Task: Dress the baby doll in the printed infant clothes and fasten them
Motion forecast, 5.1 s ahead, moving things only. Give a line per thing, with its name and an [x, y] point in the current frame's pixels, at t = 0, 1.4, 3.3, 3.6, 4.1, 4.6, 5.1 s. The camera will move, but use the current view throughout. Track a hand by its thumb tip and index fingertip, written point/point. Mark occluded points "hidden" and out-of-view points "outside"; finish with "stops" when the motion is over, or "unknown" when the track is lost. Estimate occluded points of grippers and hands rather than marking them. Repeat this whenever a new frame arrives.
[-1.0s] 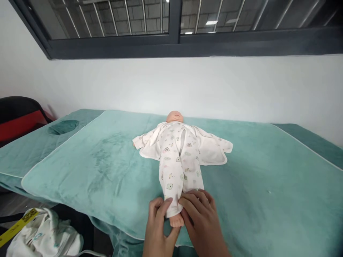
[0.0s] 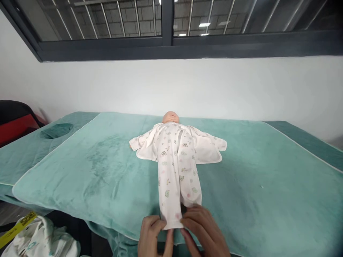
left hand: [165, 226]/[167, 227] [188, 247]/[189, 244] unknown
right hand: [188, 230]/[182, 226] [215, 233]/[214, 242] [189, 164]/[184, 163] [191, 168]/[191, 169] [195, 169]/[193, 174] [195, 168]/[192, 175] [199, 173]/[198, 181]

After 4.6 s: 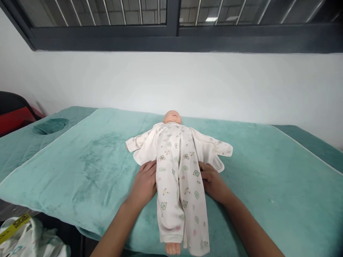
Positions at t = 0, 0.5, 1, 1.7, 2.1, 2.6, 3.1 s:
left hand: [159, 176]/[168, 172] [154, 182]/[165, 185] [151, 184]/[161, 190] [140, 164]/[144, 159] [141, 157]/[139, 155] [139, 156]/[137, 153] [139, 157]/[141, 152]
right hand: [196, 175]/[192, 184] [200, 182]/[199, 191] [202, 184]/[200, 189] [213, 163]/[217, 158] [213, 154]/[219, 160] [185, 147]/[193, 158] [176, 127]/[175, 128]

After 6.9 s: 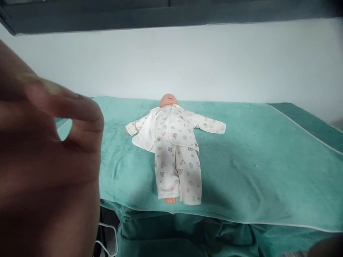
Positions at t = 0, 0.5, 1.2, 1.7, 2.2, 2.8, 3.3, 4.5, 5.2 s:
printed infant shirt: [173, 126] [173, 126] [172, 129] [171, 129] [175, 139] stops

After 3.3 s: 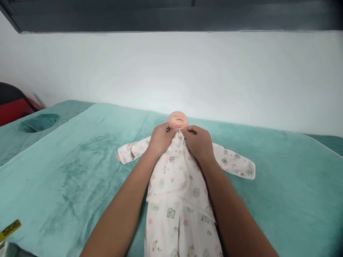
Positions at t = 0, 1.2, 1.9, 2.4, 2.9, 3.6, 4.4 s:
left hand: [177, 129]/[177, 133] [180, 128]/[181, 130] [178, 132]/[180, 126] [176, 135]/[180, 136] [173, 134]/[182, 130] stops
right hand: [184, 130]/[181, 134] [180, 136]/[176, 143] [183, 136]/[180, 134] [183, 135]/[180, 135] [183, 135]/[179, 137] [184, 135]/[180, 139] [184, 135]/[178, 133]

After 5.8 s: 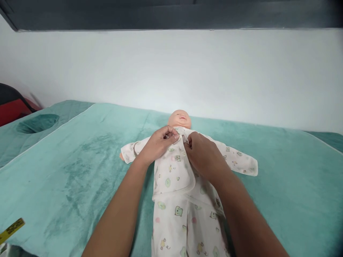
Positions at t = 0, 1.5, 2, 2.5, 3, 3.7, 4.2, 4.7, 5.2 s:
left hand: [178, 136]/[177, 139] [185, 136]/[183, 139] [180, 138]/[181, 134] [182, 139]/[183, 136] [187, 154]/[184, 155] [178, 160]/[179, 156] [182, 162]/[179, 157] [187, 156]/[185, 155] [188, 153]/[187, 151]
right hand: [185, 141]/[191, 148] [185, 141]/[187, 139] [186, 140]/[185, 137] [187, 135]/[187, 138] [187, 158]/[201, 162] [189, 157]/[198, 160] [192, 153]/[196, 161] [190, 147]/[196, 157] [186, 153]/[191, 163]

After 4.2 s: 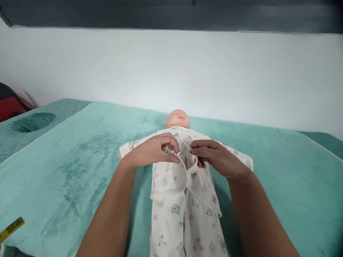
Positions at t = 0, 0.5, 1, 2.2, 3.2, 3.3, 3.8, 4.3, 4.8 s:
left hand: [181, 160]/[178, 155] [186, 155]/[184, 153] [187, 151]/[186, 149] [188, 156]/[184, 149] [177, 157]/[180, 151] [179, 155]/[181, 150] [181, 151]/[181, 151] [181, 154]/[182, 152] [178, 156]/[179, 156]
right hand: [191, 151]/[195, 159] [189, 146]/[195, 155] [185, 151]/[190, 161] [181, 159]/[188, 154] stops

